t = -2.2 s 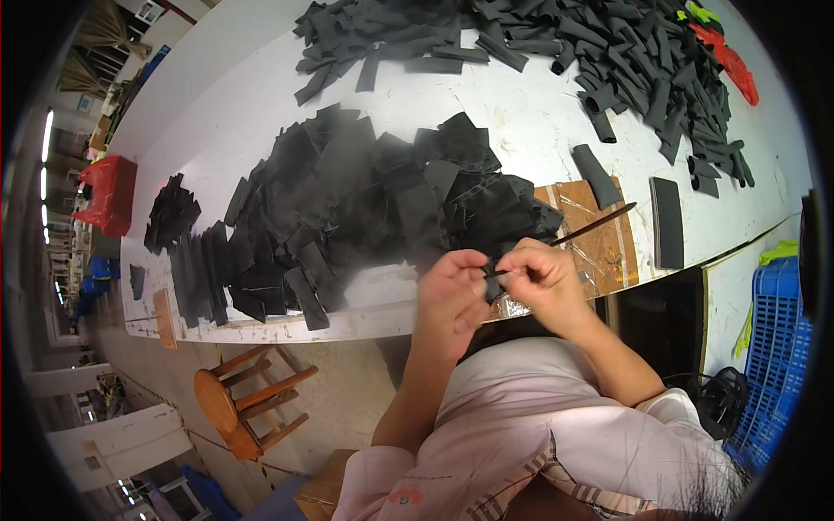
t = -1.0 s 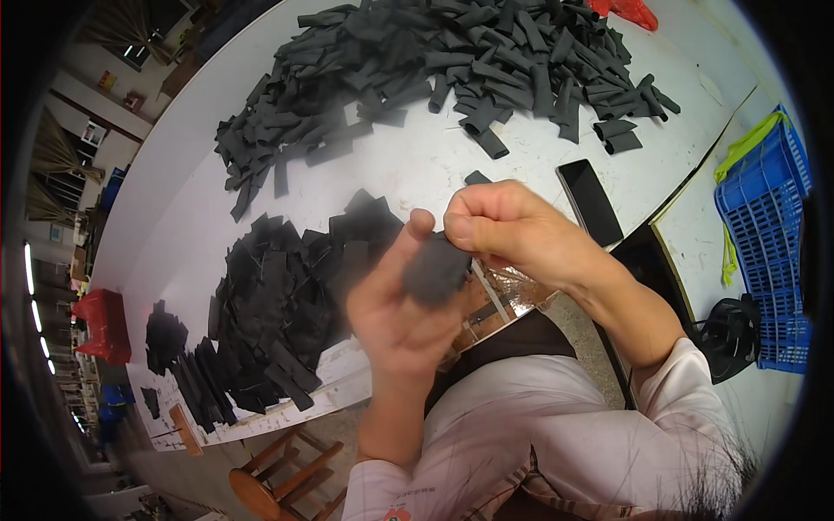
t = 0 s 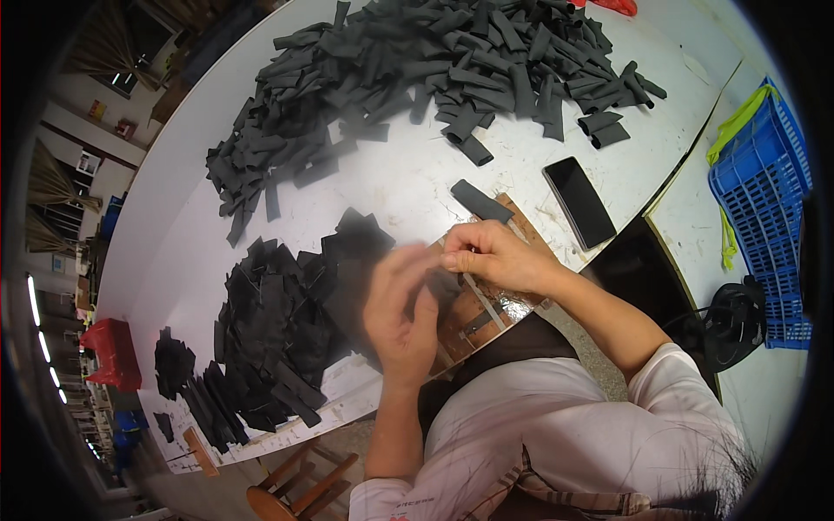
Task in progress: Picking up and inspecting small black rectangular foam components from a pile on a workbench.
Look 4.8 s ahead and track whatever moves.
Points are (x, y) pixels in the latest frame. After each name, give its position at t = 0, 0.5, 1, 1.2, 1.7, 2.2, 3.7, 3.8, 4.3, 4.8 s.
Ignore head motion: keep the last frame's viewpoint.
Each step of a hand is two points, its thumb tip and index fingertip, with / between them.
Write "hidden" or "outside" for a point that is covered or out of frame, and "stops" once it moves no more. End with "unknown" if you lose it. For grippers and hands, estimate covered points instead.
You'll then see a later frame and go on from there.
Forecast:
black fabric sleeve piece: hidden hidden hidden hidden hidden (384, 343) (393, 325) (393, 327) (407, 355) (420, 356)
left hand: (438, 281)/(422, 257) (433, 285)/(425, 264) (456, 276)/(434, 244) (406, 287)/(406, 271) (394, 292)/(398, 285) (360, 327)/(358, 335) (356, 340)/(369, 335) (362, 341)/(373, 337) (395, 367)/(391, 361) (376, 356)/(386, 344)
right hand: (443, 264)/(453, 273) (460, 291)/(470, 277) (457, 288)/(467, 276) (454, 284)/(471, 272) (457, 300)/(473, 288) (447, 338)/(451, 334) (423, 322)/(411, 313) (425, 327)/(413, 316) (412, 362)/(401, 332) (424, 353)/(428, 344)

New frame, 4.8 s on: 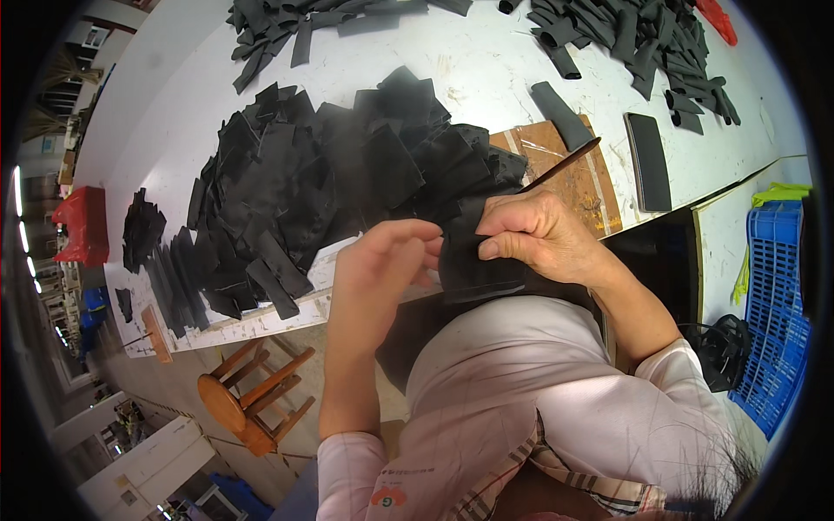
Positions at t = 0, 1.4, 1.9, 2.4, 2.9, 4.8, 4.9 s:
black fabric sleeve piece: (474, 258) (491, 218) (507, 237) (541, 287) (548, 217) (521, 165) (521, 166)
left hand: (419, 243)/(433, 230) (483, 250)/(481, 243) (503, 277)/(497, 236) (525, 304)/(524, 238) (539, 226)/(526, 203) (568, 168)/(569, 154) (569, 177)/(570, 166)
right hand: (479, 255)/(483, 245) (506, 255)/(504, 238) (520, 263)/(519, 260) (541, 260)/(541, 267) (577, 228)/(585, 224) (535, 185)/(545, 178) (528, 191)/(533, 186)

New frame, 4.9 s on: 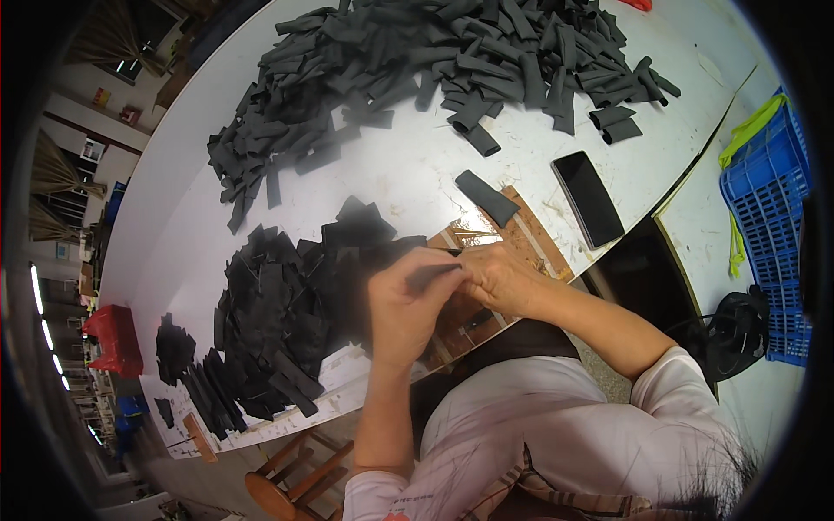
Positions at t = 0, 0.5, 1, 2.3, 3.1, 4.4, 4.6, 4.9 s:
black fabric sleeve piece: (431, 276) (448, 268) (425, 291) (426, 284) hidden hidden hidden hidden
black fabric sleeve piece: hidden hidden hidden hidden (371, 297) (394, 304) (391, 309) (396, 345)
left hand: (465, 276)/(463, 267) (448, 267)/(443, 252) (369, 289)/(377, 281) (462, 280)/(441, 251) (359, 307)/(357, 308) (384, 341)/(386, 332) (380, 339)/(382, 334) (389, 347)/(387, 350)
right hand: (449, 289)/(457, 282) (455, 289)/(473, 279) (454, 293)/(472, 282) (463, 293)/(469, 283) (416, 332)/(422, 318) (393, 293)/(391, 299) (397, 305)/(401, 307) (393, 348)/(391, 333)

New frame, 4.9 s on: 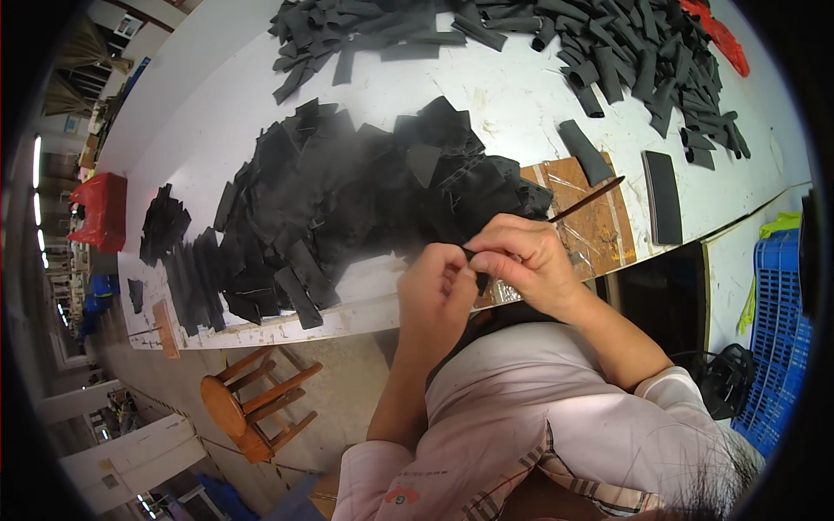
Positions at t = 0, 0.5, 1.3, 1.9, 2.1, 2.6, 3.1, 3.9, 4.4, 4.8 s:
black fabric sleeve piece: (477, 264) (480, 260) (496, 249) (544, 282) (528, 268) (514, 207) (516, 217) (517, 216) (507, 220) (510, 211)
left hand: (465, 266)/(463, 268) (469, 276)/(461, 261) (475, 263)/(464, 239) (536, 313)/(543, 263) (540, 262)/(546, 239) (529, 188)/(558, 161) (544, 204)/(542, 174) (567, 198)/(565, 191) (591, 207)/(588, 189) (587, 206)/(591, 184)
right hand: (476, 266)/(475, 249) (473, 255)/(475, 257) (491, 252)/(491, 254) (553, 267)/(551, 272) (575, 251)/(575, 251) (583, 182)/(581, 205) (564, 196)/(565, 214) (583, 196)/(590, 183) (567, 223)/(578, 213) (558, 224)/(567, 219)

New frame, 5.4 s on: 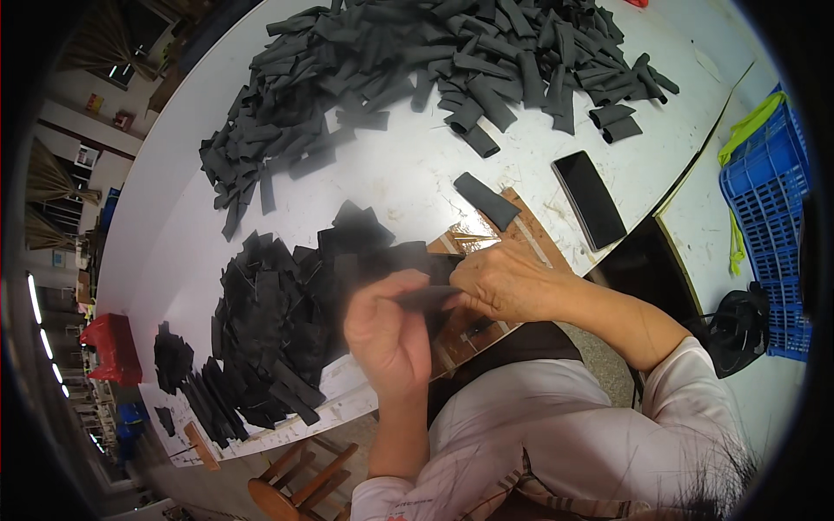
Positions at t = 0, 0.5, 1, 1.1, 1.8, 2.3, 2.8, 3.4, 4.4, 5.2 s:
black fabric sleeve piece: (429, 300) (476, 69) (476, 113) stops
black fabric sleeve piece: hidden (368, 222) (363, 221) (346, 202) (425, 384) (386, 335) (391, 356) (396, 359) (415, 285) (425, 286)
left hand: (386, 304)/(393, 292) (335, 225)/(324, 220) (328, 214)/(328, 211) (315, 223)/(315, 218) (354, 373)/(367, 359) (377, 371)/(371, 359) (372, 355)/(361, 348) (382, 367)/(367, 351) (386, 283)/(409, 239) (407, 302)/(405, 289)
right hand: (451, 308)/(475, 293) (449, 152)/(465, 198) (456, 365)/(464, 355) (440, 382)/(443, 369) (411, 384)/(418, 372) (396, 359)/(394, 336) (394, 351)/(394, 341) (398, 358)/(404, 366) (434, 263)/(449, 278) (452, 292)/(471, 276)

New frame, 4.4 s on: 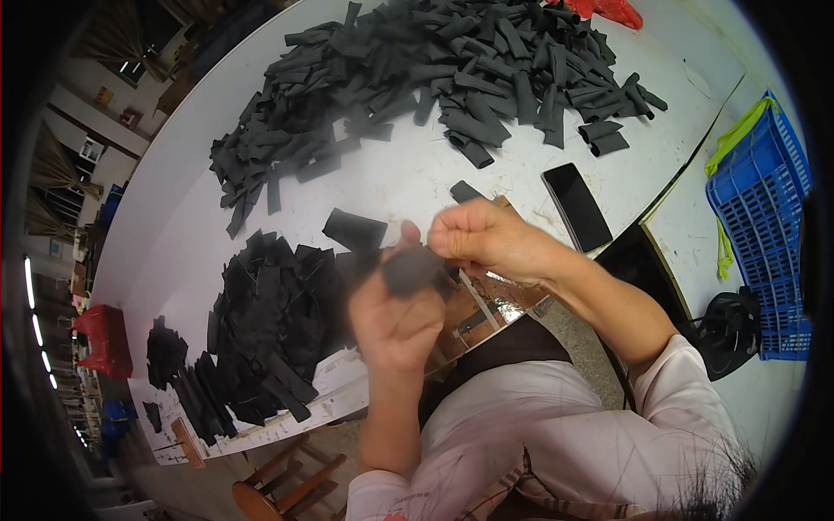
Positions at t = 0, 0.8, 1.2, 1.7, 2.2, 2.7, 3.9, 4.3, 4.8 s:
black fabric sleeve piece: (413, 270) (422, 277) (440, 267) (452, 270) (427, 284) (438, 272) (446, 250) hidden hidden
black fabric sleeve piece: (354, 231) (354, 231) (354, 231) (354, 231) (354, 231) (354, 231) (354, 231) (342, 228) (360, 313)
left hand: (387, 263)/(410, 224) (405, 285)/(403, 275) (456, 265)/(452, 251) (466, 273)/(462, 261) (405, 282)/(409, 264) (430, 271)/(422, 251) (356, 236)/(348, 229) (326, 223)/(319, 224) (331, 320)/(328, 307)
right hand: (432, 247)/(444, 262) (446, 282)/(464, 269) (445, 284)/(460, 274) (452, 287)/(463, 278) (460, 287)/(465, 273) (455, 280)/(456, 266) (449, 238)/(469, 244) (450, 330)/(458, 322) (363, 334)/(377, 329)

